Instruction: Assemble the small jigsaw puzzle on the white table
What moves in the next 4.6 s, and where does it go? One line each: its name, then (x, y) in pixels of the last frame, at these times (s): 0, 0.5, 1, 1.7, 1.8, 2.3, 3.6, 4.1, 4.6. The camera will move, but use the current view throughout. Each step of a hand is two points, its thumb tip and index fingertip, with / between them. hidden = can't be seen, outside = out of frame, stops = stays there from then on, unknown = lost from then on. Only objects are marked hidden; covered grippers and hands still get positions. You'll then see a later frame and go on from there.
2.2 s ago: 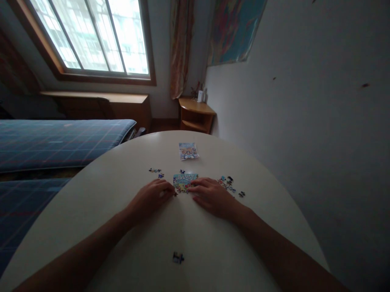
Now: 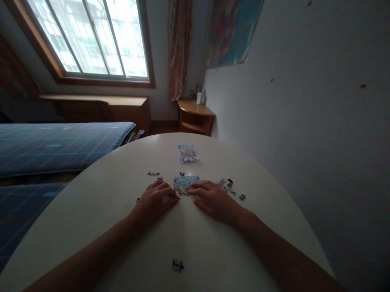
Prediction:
left hand: (177, 200)/(176, 200) (165, 187)/(167, 179) stops
right hand: (195, 201)/(188, 193) (217, 186)/(214, 179) (226, 186)/(221, 184) (242, 187)/(244, 191) (242, 190)/(244, 193) (239, 193)/(240, 195) (238, 193)/(235, 187) (237, 192)/(236, 190) (227, 183)/(226, 182)

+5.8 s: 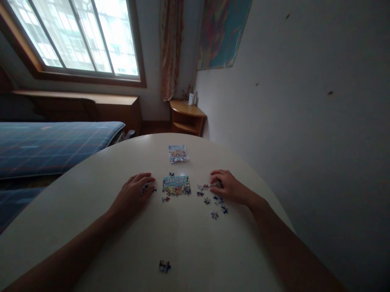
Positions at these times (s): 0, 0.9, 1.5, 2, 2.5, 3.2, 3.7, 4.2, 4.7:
multicolored jigsaw piece: (213, 186) (176, 192) (170, 197) stops
left hand: (152, 186)/(154, 181) (166, 199)/(171, 198) (164, 201)/(170, 202) (164, 200)/(170, 200) (166, 201)/(175, 200) (162, 195)/(167, 195) (156, 190)/(159, 187) (153, 188)/(156, 186) (152, 187)/(156, 184)
right hand: (211, 190)/(211, 185) (180, 197)/(177, 194) (173, 199)/(169, 200) (176, 200)/(172, 200) (178, 207)/(171, 201) (192, 197)/(189, 194) (208, 188)/(207, 190) (213, 184)/(209, 183) (210, 184)/(207, 185)

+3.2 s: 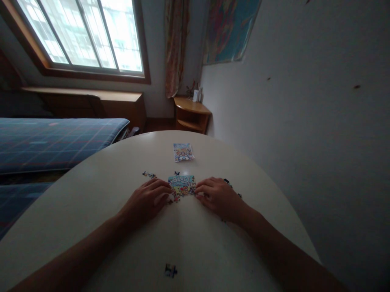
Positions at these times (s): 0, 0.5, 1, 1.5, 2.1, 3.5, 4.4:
left hand: (167, 195)/(173, 195) (161, 189)/(164, 185) (158, 187)/(161, 185) (157, 186)/(161, 183) (151, 181)/(156, 177) (157, 185)/(160, 183) (157, 186)/(160, 183)
right hand: (198, 198)/(195, 194) (215, 189)/(213, 190) (219, 184)/(215, 183) (217, 184)/(213, 185) (216, 184)/(213, 185) (215, 184)/(210, 183) (215, 197)/(215, 195)

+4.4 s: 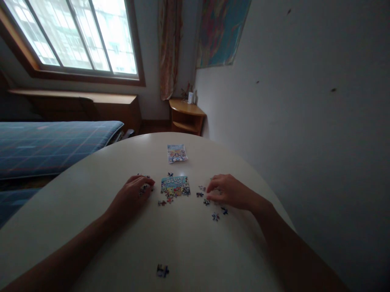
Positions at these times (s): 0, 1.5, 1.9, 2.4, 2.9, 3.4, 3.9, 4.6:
right hand: (208, 196)/(208, 194) (211, 208)/(208, 206) (211, 208)/(208, 201) (212, 210)/(212, 207) (212, 212)/(210, 208) (211, 213)/(206, 209) (211, 211)/(208, 205) (210, 211)/(209, 206)

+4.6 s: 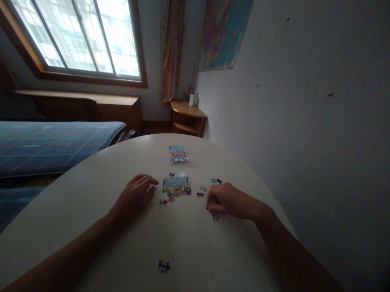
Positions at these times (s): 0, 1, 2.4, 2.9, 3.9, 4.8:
dark patterned jigsaw piece: (207, 206) (177, 206) (166, 193) stops
left hand: (154, 188)/(159, 186) (173, 210)/(177, 203) (163, 188)/(166, 188) (164, 191)/(166, 192) (164, 201)/(169, 197) (163, 203)/(171, 196)
right hand: (210, 211)/(209, 206) (176, 210)/(177, 206) (172, 222)/(170, 196) stops

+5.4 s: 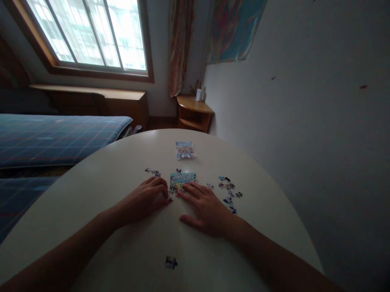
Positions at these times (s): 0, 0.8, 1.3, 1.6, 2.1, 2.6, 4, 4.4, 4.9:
reddish jigsaw piece: (170, 200) (174, 195) (175, 194) stops
left hand: (168, 199)/(166, 199) (173, 194)/(174, 196) (173, 195)/(174, 197) (173, 197)/(176, 198) (172, 198)/(176, 198) (161, 184)/(162, 172) (139, 167)/(142, 160) (136, 170)/(141, 164) (136, 170)/(140, 164)

